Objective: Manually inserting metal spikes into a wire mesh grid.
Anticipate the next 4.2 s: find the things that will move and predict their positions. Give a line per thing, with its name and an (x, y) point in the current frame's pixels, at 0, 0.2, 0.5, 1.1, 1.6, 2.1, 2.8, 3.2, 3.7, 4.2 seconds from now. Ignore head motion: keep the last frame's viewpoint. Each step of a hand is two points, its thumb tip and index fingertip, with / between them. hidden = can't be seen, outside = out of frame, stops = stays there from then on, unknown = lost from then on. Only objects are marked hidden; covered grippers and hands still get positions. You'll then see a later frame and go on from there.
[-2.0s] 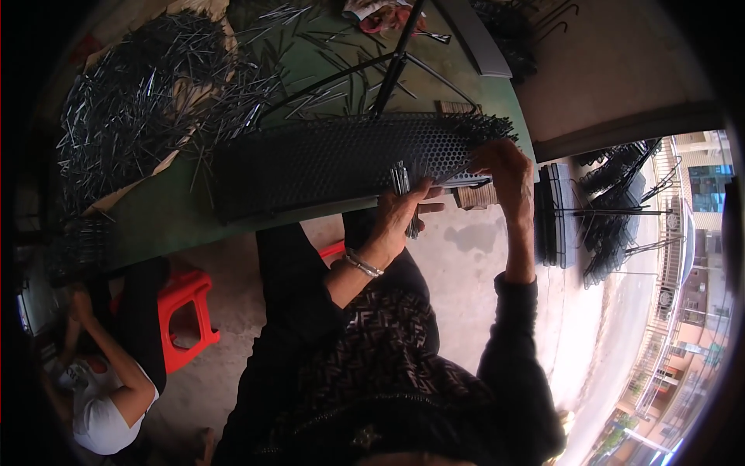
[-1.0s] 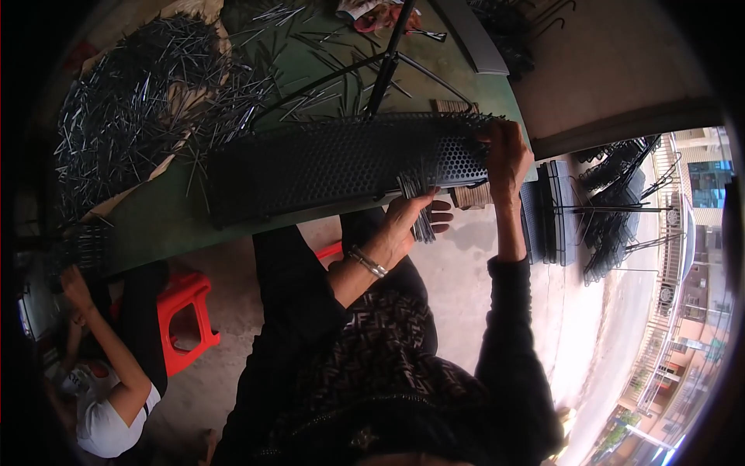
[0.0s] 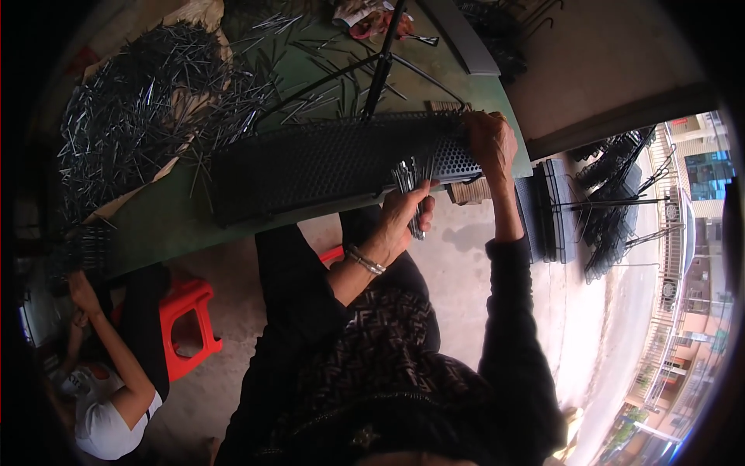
left hand: (429, 181)/(437, 188) (430, 181)/(437, 187) (434, 186)/(438, 185) (424, 181)/(432, 187) (424, 185)/(429, 191) (433, 187)/(437, 196) (445, 193)/(445, 198) (424, 183)/(431, 185) stops
right hand: (473, 119)/(469, 117) (470, 123)/(468, 118) (443, 163)/(439, 166) (498, 136)/(498, 134) (491, 133)/(489, 134) (469, 134)/(469, 125) (454, 173)/(452, 178) (509, 145)/(506, 142) (502, 145)/(500, 144) (485, 143)/(486, 139)

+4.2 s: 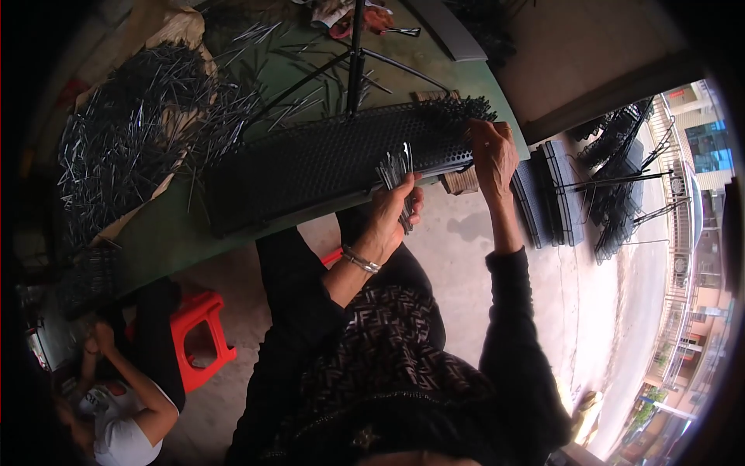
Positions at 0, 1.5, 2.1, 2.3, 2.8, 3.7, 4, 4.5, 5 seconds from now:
bundle of thin metal spikes: (400, 182) (408, 186) (416, 193) (405, 187) (397, 189) (408, 188) (407, 191) (402, 188) (390, 189)
left hand: (412, 174)/(419, 179) (425, 181)/(432, 187) (437, 193)/(442, 198) (422, 177)/(431, 183) (409, 180)/(415, 183) (426, 185)/(434, 189) (430, 188)/(436, 191) (426, 186)/(432, 186) (402, 177)/(413, 179)
right hand: (473, 128)/(474, 124) (471, 124)/(479, 118) (452, 169)/(447, 176) (485, 154)/(481, 155) (500, 135)/(499, 135) (477, 135)/(481, 127) (436, 168)/(435, 173) (443, 160)/(437, 168) (457, 96)/(455, 95)

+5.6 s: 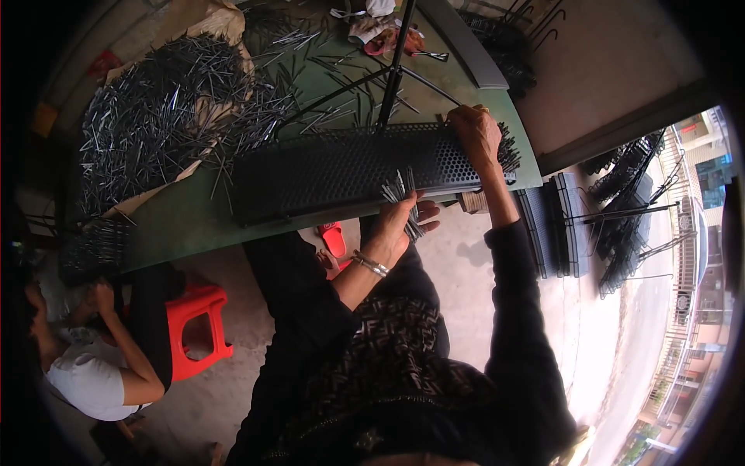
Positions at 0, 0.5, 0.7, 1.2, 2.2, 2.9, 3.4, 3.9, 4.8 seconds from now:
bundle of thin metal spikes: (405, 200) (421, 194) (423, 196) (422, 194) (423, 203) (419, 198) (419, 192) stops
left hand: (417, 191)/(425, 195) (437, 189)/(442, 196) (442, 193)/(447, 198) (441, 192)/(445, 196) (431, 194)/(441, 197) (434, 192)/(441, 199) (433, 186)/(439, 195) (441, 191)/(445, 199) (446, 192)/(449, 196)
right hand: (456, 115)/(456, 114) (447, 163)/(444, 169) (453, 170)/(449, 174) (456, 168)/(453, 175) (488, 124)/(485, 124) (476, 127)/(470, 124) (472, 133)/(475, 125) (456, 165)/(451, 170) (460, 171)/(457, 177)

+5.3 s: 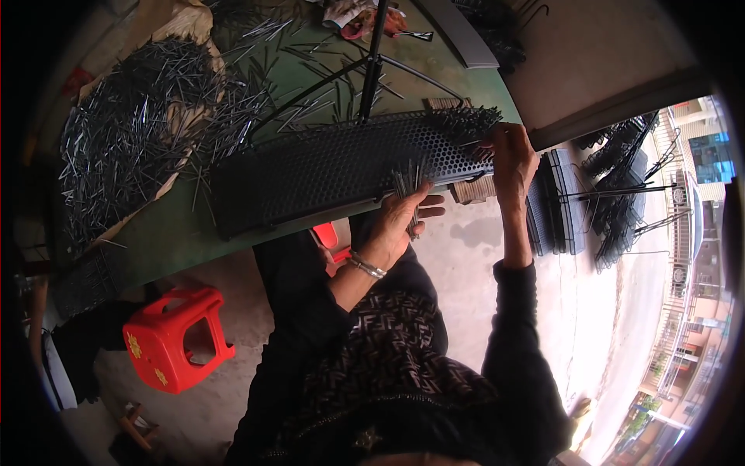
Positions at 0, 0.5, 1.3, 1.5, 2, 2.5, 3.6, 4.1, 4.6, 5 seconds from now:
right hand: (497, 130)/(493, 131) (489, 127)/(486, 126) (468, 133)/(471, 123) (453, 150)/(450, 154) (453, 168)/(448, 177) (500, 141)/(492, 141) (498, 146)/(495, 141) (480, 142)/(480, 137) (482, 138)/(482, 134) (479, 138)/(483, 129)

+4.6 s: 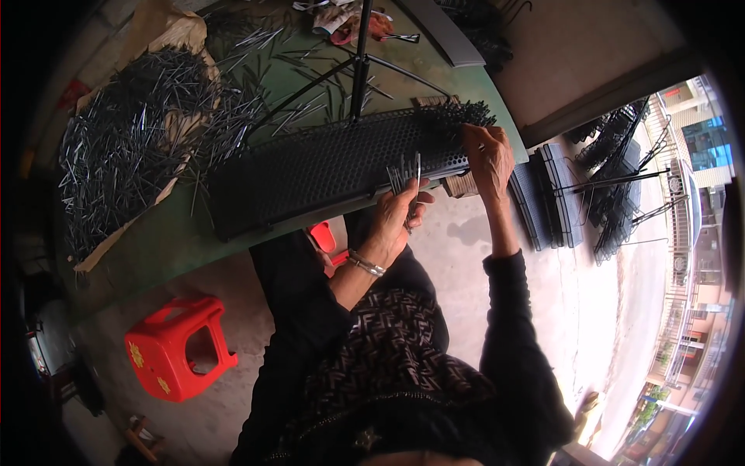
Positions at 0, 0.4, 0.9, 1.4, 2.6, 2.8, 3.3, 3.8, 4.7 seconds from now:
left hand: (415, 179)/(426, 184) (418, 181)/(427, 184) (425, 186)/(434, 188) (434, 193)/(441, 198) (417, 182)/(426, 187) (420, 180)/(431, 187) (430, 185)/(441, 193) (406, 173)/(420, 186) (404, 180)/(416, 186)
right hand: (470, 132)/(469, 128) (467, 132)/(470, 123) (443, 157)/(441, 155) (453, 170)/(448, 176) (481, 143)/(480, 139) (478, 146)/(481, 138) (440, 170)/(440, 176) (456, 132)/(453, 134) (424, 97)/(428, 94)

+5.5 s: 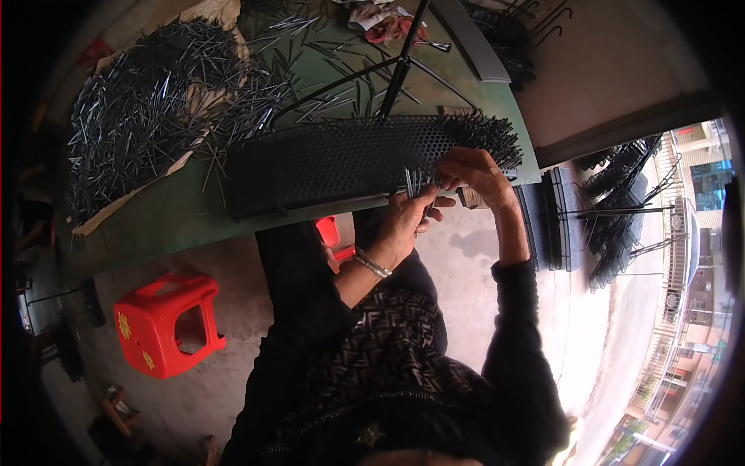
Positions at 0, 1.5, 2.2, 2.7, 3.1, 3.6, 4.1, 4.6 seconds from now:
left hand: (436, 188)/(441, 189) (432, 182)/(446, 195) (427, 184)/(440, 190) (433, 178)/(447, 188) (437, 181)/(448, 191) (426, 176)/(437, 191) (428, 177)/(443, 186) (433, 176)/(445, 185)
right hand: (446, 165)/(440, 169) (484, 120)/(484, 118) (465, 122)/(464, 119) (472, 127)/(471, 122) (452, 161)/(446, 161) (460, 114)/(461, 112) (442, 132)/(445, 137) (458, 155)/(452, 157)

